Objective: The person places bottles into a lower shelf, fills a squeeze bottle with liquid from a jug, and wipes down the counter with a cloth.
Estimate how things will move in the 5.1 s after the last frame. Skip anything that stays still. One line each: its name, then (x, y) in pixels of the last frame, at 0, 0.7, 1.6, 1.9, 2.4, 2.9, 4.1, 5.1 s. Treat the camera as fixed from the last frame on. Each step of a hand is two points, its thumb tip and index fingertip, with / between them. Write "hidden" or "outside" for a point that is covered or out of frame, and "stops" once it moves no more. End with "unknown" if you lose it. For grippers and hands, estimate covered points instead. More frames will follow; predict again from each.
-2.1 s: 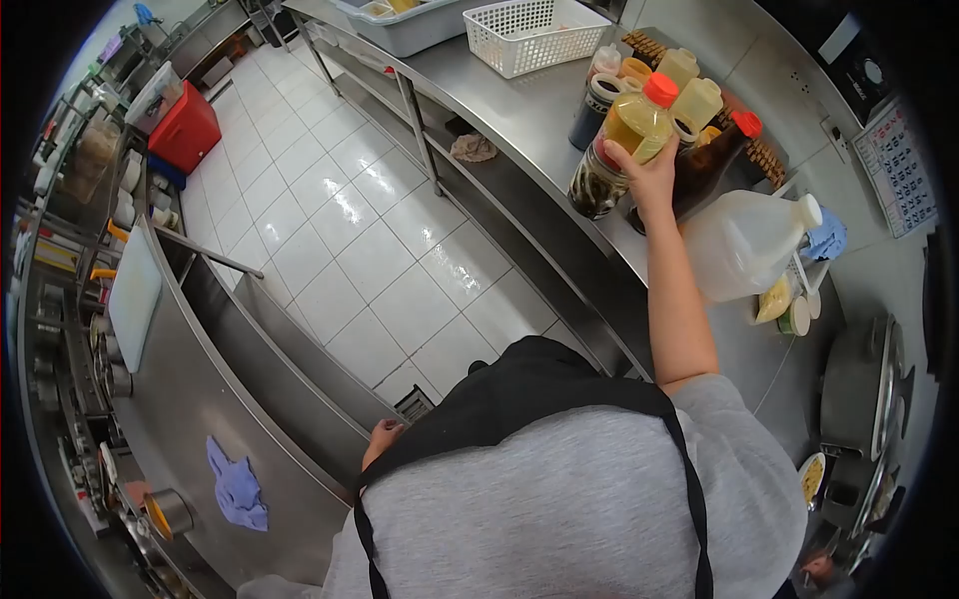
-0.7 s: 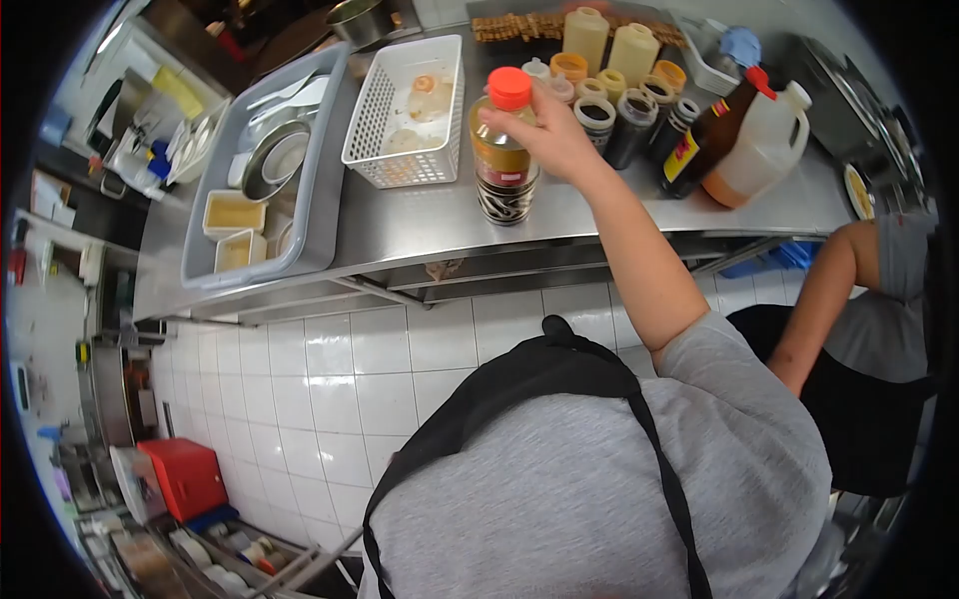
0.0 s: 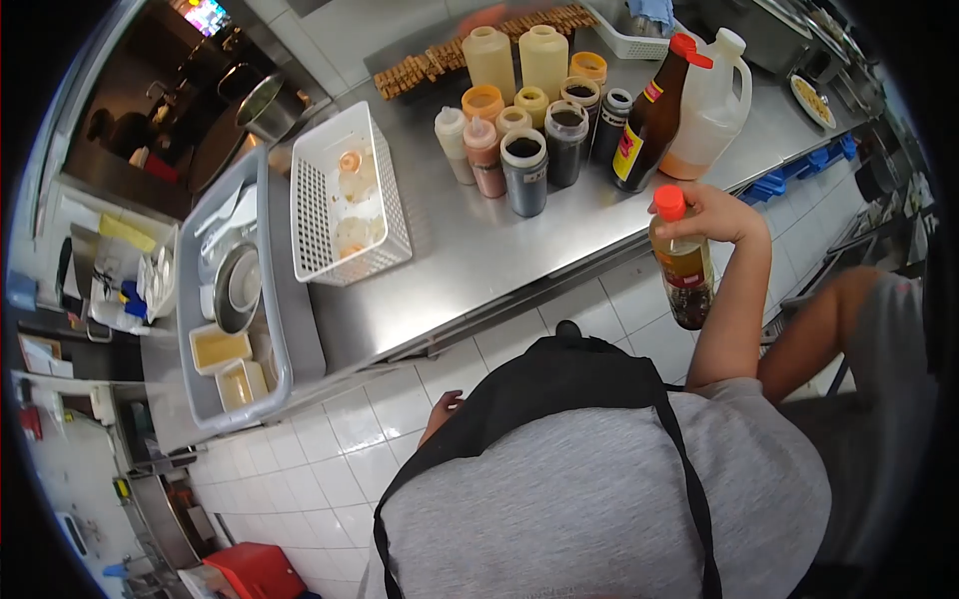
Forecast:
clear plastic oil bottle with red cap: (682, 267) (606, 342) (629, 268) (615, 255) hidden hidden hidden hidden
brown glass bottle with yellow label: (650, 120) (650, 120) (650, 120) (650, 120) (650, 120) (650, 120) (738, 168) (760, 97)
left hand: (465, 399)/(459, 384) (483, 280)/(487, 266) (567, 271)/(583, 232) (562, 271)/(577, 234) (582, 266)/(595, 233) (585, 263)/(594, 227) (534, 84)/(524, 66) (549, 92)/(533, 76)
right hand: (660, 229)/(659, 205) (600, 330)/(602, 300) (620, 266)/(634, 263) (595, 254)/(597, 247) (696, 270)/(705, 274) (743, 85)/(733, 85) (758, 101)/(761, 94) (778, 52)/(799, 46)

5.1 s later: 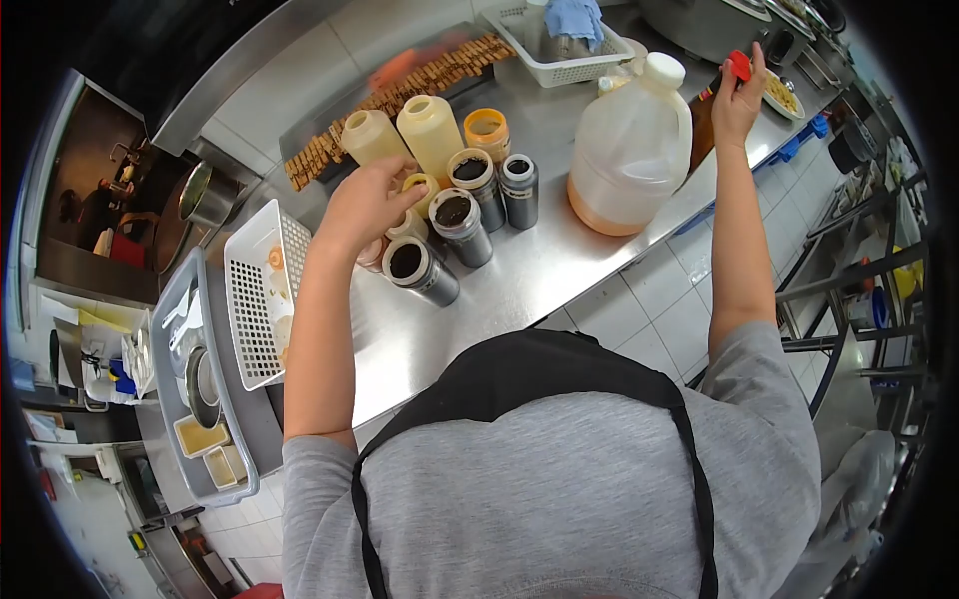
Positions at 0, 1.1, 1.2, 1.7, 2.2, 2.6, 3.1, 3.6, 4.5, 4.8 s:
clear plastic oil bottle with red cap: hidden hidden hidden hidden hidden (575, 289) (575, 289) (576, 288) (646, 397) (653, 405)
brown glass bottle with yellow label: (706, 120) (710, 78) (718, 71) (715, 199) (640, 359) (569, 329) hidden hidden hidden hidden
left hand: (423, 191)/(410, 169) (340, 328)/(324, 295) (344, 335)/(327, 302) (351, 373)/(344, 340) (508, 379)/(529, 347) (524, 332)/(552, 307) (512, 335)/(535, 310) (508, 340)/(530, 322) (427, 158)/(427, 126) (414, 203)/(420, 171)
right hand: (725, 59)/(755, 46) (714, 49)/(723, 43) (694, 53)/(723, 47) (751, 117)/(783, 117) (698, 339)/(691, 351) (581, 323)/(586, 323) (515, 295)/(514, 289) (563, 292)/(571, 287) (649, 397)/(661, 385) (661, 405)/(674, 393)

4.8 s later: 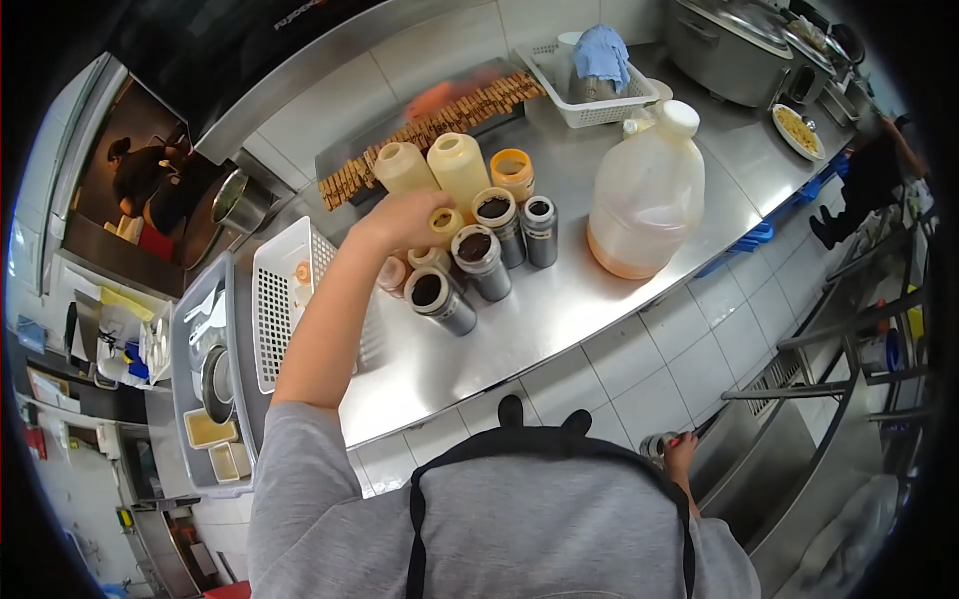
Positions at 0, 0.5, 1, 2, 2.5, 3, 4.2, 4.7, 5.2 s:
clear plastic oil bottle with red cap: (659, 446) (662, 390) (635, 332) (607, 304) (615, 319) (618, 344) (643, 311) (634, 297) (634, 291)
small yellow squeeze bottle with dark liquid: (445, 225) (419, 196) (523, 301) (516, 296) stops
left hand: (439, 235)/(447, 205) (398, 193)/(399, 153) (511, 301)/(522, 258) (610, 353)/(593, 248) (615, 365)/(617, 268) (597, 392)/(637, 295) (590, 342)/(575, 275) (585, 332)/(571, 272) (581, 331)/(573, 274)
right hand: (666, 447)/(680, 435) (685, 399)/(695, 381) (696, 361)/(700, 314) (638, 321)/(608, 288) (647, 338)/(628, 288) (694, 328)/(686, 268) (634, 373)/(614, 273) (641, 361)/(602, 261) (643, 359)/(592, 254)

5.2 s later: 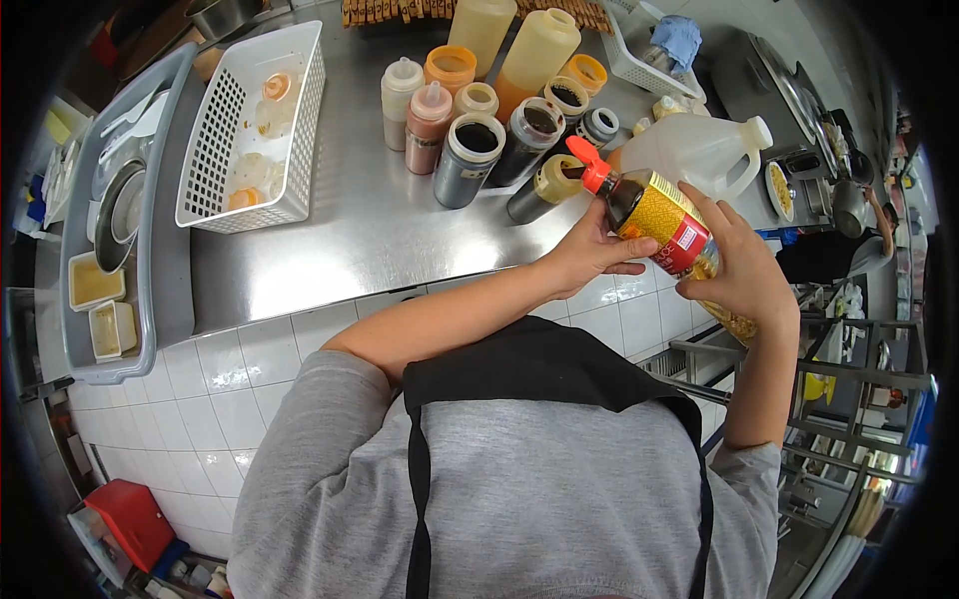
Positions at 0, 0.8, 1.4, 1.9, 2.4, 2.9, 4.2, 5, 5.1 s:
clear plastic oil bottle with red cap: (670, 234) (660, 235) (647, 280) (644, 338) (589, 323) (529, 262) hidden hidden hidden
large squeeze bottle with orange oil: (535, 58) (535, 58) (535, 58) (535, 58) (535, 58) (535, 58) (535, 58) (732, 14) (776, 75)
left hand: (654, 245)/(634, 193) (646, 246)/(624, 186) (647, 291)/(639, 208) (635, 357)/(661, 294) (574, 292)/(606, 267) (553, 265)/(575, 259) (539, 249)/(558, 239) (404, 190)/(411, 179) (395, 212)/(402, 198)
right hand: (692, 291)/(688, 186) (674, 293)/(681, 194) (648, 264)/(704, 194) (669, 294)/(688, 286) (602, 330)/(608, 337) (526, 263)/(531, 259) (588, 51)/(606, 2) unknown

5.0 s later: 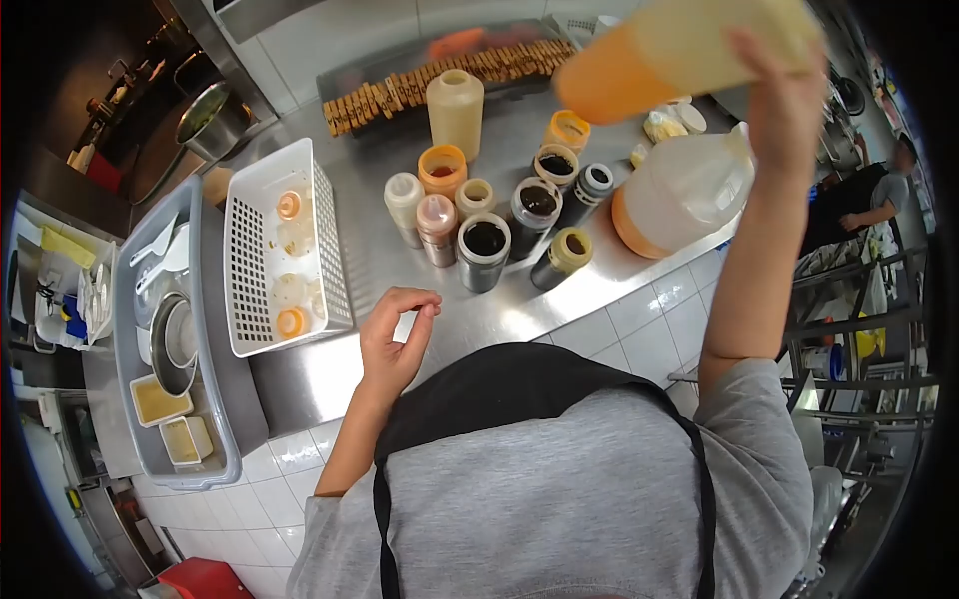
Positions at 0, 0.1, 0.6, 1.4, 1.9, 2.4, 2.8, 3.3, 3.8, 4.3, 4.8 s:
small yellow squeeze bottle with dark liquid: (560, 259) (560, 259) (560, 259) (560, 259) (560, 259) (560, 259) (560, 259) (560, 259) (574, 257) (597, 179) (518, 123)
large squeeze bottle with orange oil: (682, 52) (742, 104) (658, 280) (652, 271) (652, 270) (654, 270) (651, 268) (652, 265) (640, 247) (634, 235) (618, 221)
left hand: (431, 308)/(435, 300) (429, 323)/(431, 310) (404, 351)/(397, 333) (401, 349)/(397, 334) (402, 351)/(397, 334) (402, 351)/(398, 337) (402, 353)/(399, 336) (539, 288)/(537, 224) (566, 276)/(618, 203) (600, 191)/(659, 80) (526, 127)/(555, 36)
right hand: (735, 28)/outside (830, 69)/(801, 19) (638, 281)/(626, 215) (622, 281)/(595, 223) (622, 280)/(596, 224) (624, 283)/(597, 225) (620, 277)/(593, 223) (621, 276)/(596, 220) (638, 253)/(672, 202) (628, 237)/(676, 199) (626, 240)/(672, 189)

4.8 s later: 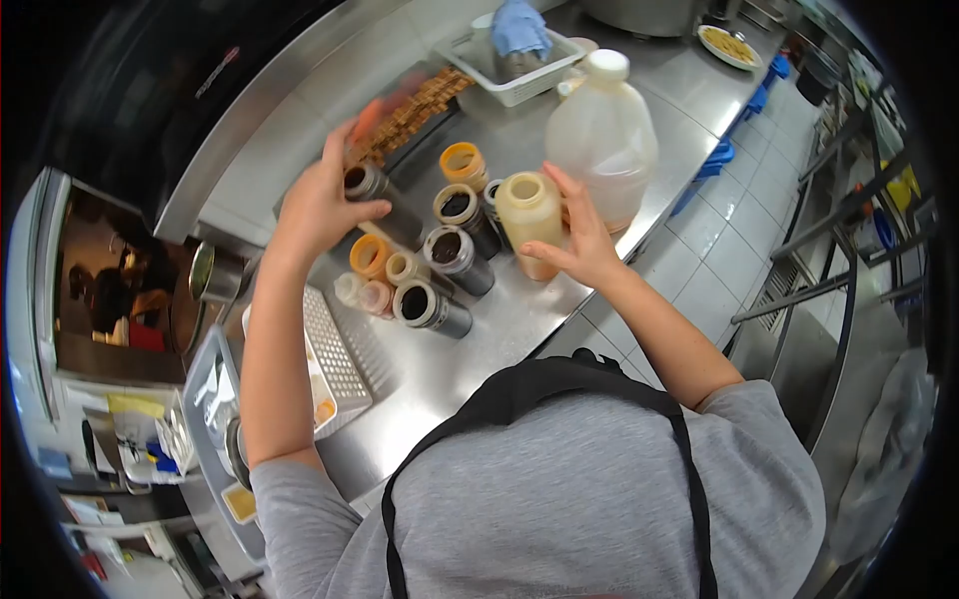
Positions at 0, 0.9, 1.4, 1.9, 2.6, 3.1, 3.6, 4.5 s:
small yellow squeeze bottle with dark liquid: (381, 202) (411, 218) stops
gray plastic tub of dishes: (225, 442) (225, 442) (225, 442) (225, 442) (246, 508) (250, 504) (232, 495) (272, 435)
left hand: (379, 206)/(354, 120) (422, 240)/(417, 182) (406, 230)/(384, 159) (347, 456)/(309, 439) (298, 521)/(292, 530) (310, 512)/(300, 517) (270, 517)/(261, 513) (220, 442)/(214, 429)
right hand: (522, 248)/(545, 172) (613, 209)/(629, 188) (604, 162)/(605, 150) (620, 144)/(617, 140) (306, 469)/(298, 467) (315, 508)/(318, 505) (328, 510)/(326, 505) (338, 488)/(325, 473)

